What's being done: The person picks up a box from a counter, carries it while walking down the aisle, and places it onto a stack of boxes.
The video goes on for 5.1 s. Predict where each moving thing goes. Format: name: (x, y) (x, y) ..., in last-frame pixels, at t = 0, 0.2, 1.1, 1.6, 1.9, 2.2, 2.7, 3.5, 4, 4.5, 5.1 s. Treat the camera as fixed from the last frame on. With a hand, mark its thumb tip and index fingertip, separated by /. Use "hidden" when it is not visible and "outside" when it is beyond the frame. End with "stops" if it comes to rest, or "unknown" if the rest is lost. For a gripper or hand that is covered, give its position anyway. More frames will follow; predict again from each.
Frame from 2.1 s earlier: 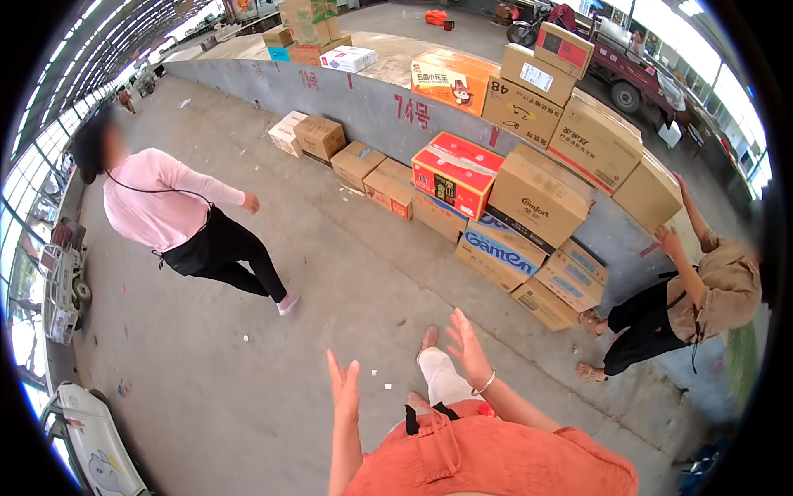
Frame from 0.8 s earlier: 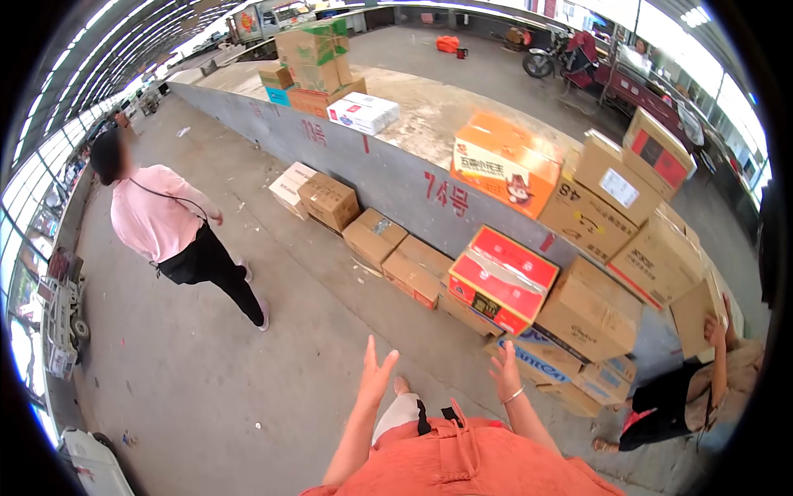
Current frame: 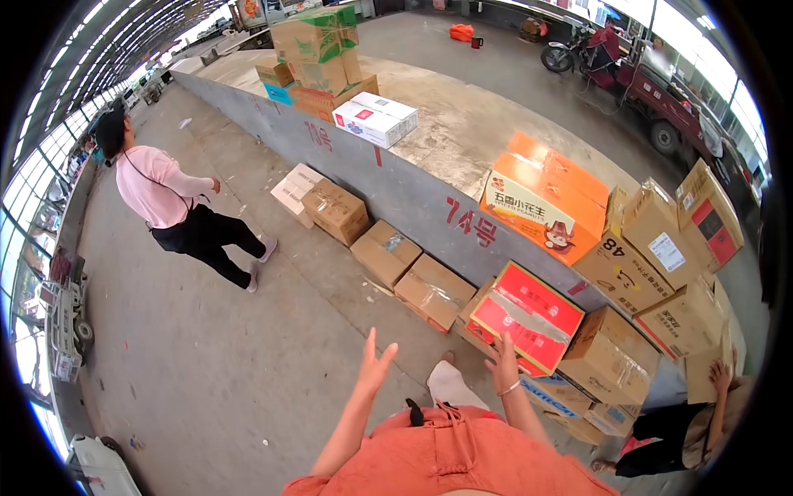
orange cardboard box: (544, 198) (544, 198) (545, 197) (547, 198) (539, 198) (527, 200) (530, 196) (531, 198) (529, 203) (523, 207) (505, 221)
left hand: (394, 346)/(372, 329) (403, 310)/(380, 296) (507, 172)/(481, 157) (510, 180)/(490, 167) (498, 168)/(474, 166) (488, 153)/(459, 148) (493, 154)/(472, 152) (493, 147)/(486, 157) (483, 158)/(483, 163) (475, 161)/(479, 163) (456, 181)/(452, 186)
right hand: (509, 335)/(501, 334) (527, 296)/(522, 296) (583, 231)/(597, 237) (592, 236)/(604, 244) (588, 232)/(597, 239) (582, 214)/(588, 220) unknown

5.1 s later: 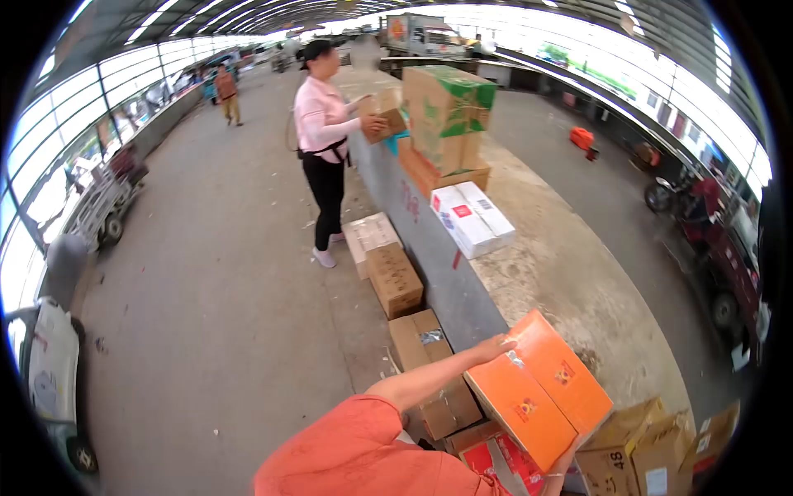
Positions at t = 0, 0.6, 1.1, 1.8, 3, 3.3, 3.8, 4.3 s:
orange cardboard box: (539, 389) (538, 386) (545, 374) (543, 370) (557, 386) (559, 389) (554, 384) (545, 385)
left hand: (515, 344)/(509, 340) (518, 341)/(509, 339) (534, 330)/(515, 330) (534, 329)/(515, 327) (540, 349)/(541, 356) (545, 353)/(545, 359) (524, 338)/(522, 343) (521, 339)/(512, 336)

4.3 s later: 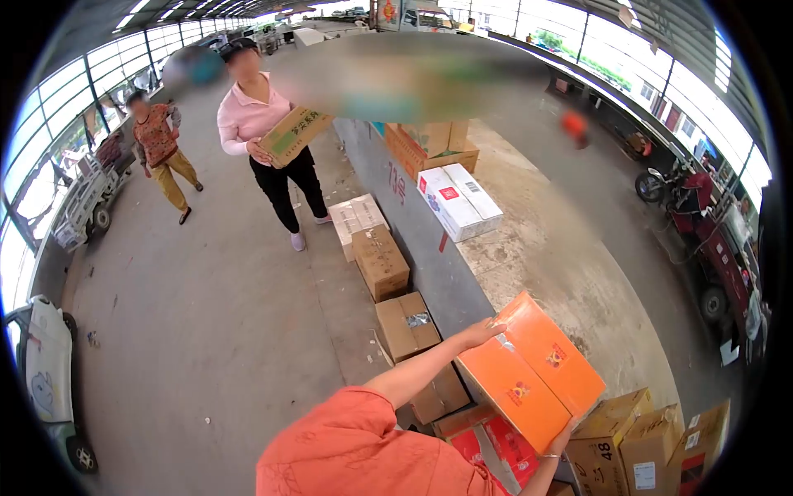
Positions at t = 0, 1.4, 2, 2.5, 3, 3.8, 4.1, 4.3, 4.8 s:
orange cardboard box: (532, 372) (322, 377) (245, 374) (231, 361) (233, 361) (241, 394) (247, 427) (252, 465) outside
left hand: (508, 325)/(498, 322) (274, 365)/(282, 360) (199, 383)/(206, 380) (194, 393)/(199, 388) (202, 406)/(210, 402) (218, 439)/(224, 431) (238, 476)/(246, 471) outside outside
right hand: (576, 416)/(564, 402) (394, 379)/(375, 378) (306, 347)/(302, 351) (273, 320)/(273, 327) (264, 316)/(264, 322) (258, 331)/(258, 344) unknown

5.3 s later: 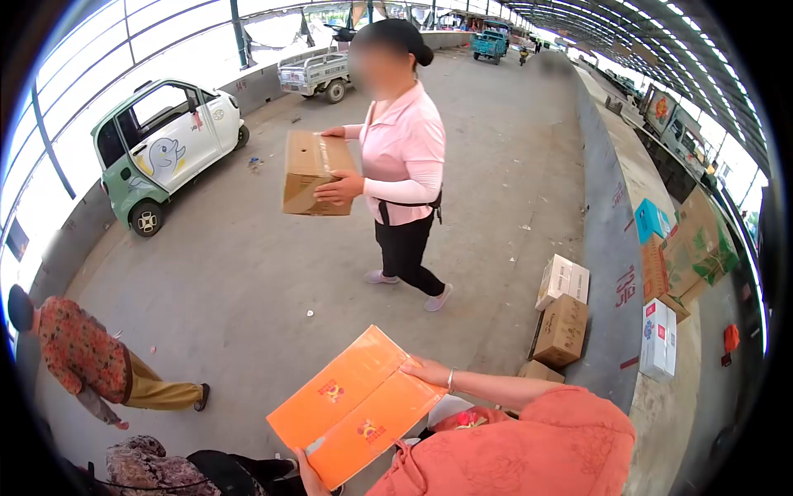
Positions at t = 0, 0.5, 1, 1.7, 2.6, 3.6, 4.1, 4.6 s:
orange cardboard box: (356, 405) (368, 377) (365, 350) (333, 368) (360, 360) (356, 361) (358, 350) (355, 350)
left hand: (298, 448)/(312, 438) (308, 417)/(323, 409) (312, 397)/(326, 387) (298, 418)/(305, 411) (322, 411)/(331, 402) (322, 412)/(329, 404) (340, 405)/(341, 400) (350, 404)/(348, 400)
right hand: (400, 366)/(397, 359) (413, 338)/(411, 334) (403, 308)/(398, 310) (363, 323)/(364, 327) (388, 316)/(384, 318) (384, 317)/(379, 321) (376, 302)/(372, 309) (361, 298)/(357, 307)

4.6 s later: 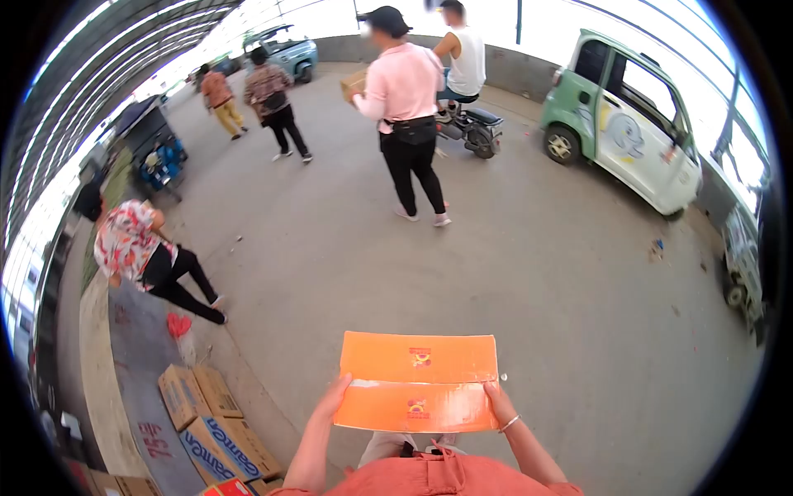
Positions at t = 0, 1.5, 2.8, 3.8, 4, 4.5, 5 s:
orange cardboard box: (418, 381) (275, 237) (267, 142) (259, 118) (256, 115) (246, 120) (241, 117)
left hand: (350, 375)/(359, 372) (228, 257)/(239, 263) (240, 147)/(245, 153) (236, 128)/(241, 131) (235, 122)/(239, 126) (226, 129)/(229, 133) (222, 124)/(225, 129)
right hand: (487, 382)/(479, 379) (319, 212)/(322, 220) (296, 130)/(297, 136) (279, 104)/(281, 109) (277, 102)/(279, 107) (264, 108)/(265, 112) (259, 106)/(260, 111)

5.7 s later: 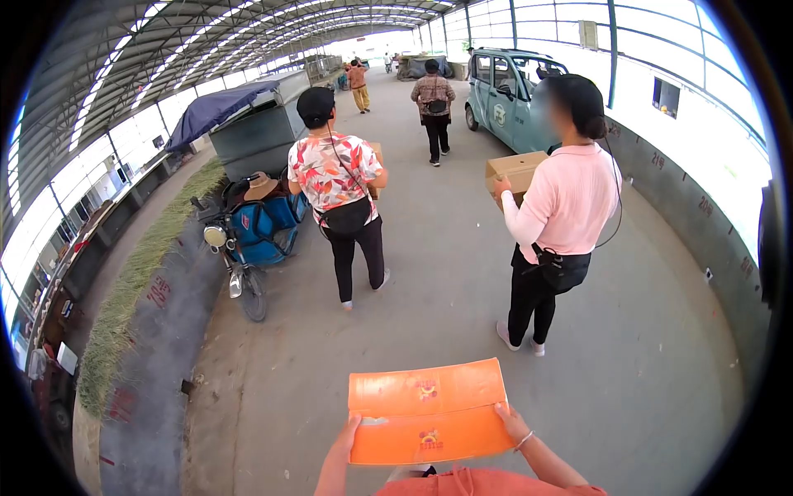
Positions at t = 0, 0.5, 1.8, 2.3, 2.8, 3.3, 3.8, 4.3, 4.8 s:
orange cardboard box: (429, 412) (404, 310) (412, 192) (399, 165) (388, 161) (388, 140) (397, 130) (389, 119) (376, 120)
left hand: (358, 417)/(368, 415) (347, 303)/(356, 306) (377, 189)/(381, 195) (369, 166)/(372, 170) (359, 163)/(362, 168) (364, 140)/(365, 146) (376, 129)/(376, 134) (371, 120)/(372, 125) (358, 123)/(360, 128)
right hand: (497, 407)/(492, 404) (468, 308)/(462, 313) (452, 189)/(448, 196) (431, 158)/(429, 165) (417, 153)/(415, 160) (414, 134)/(413, 140) (420, 126)/(419, 131) (410, 113)/(408, 119) (394, 113)/(394, 118)

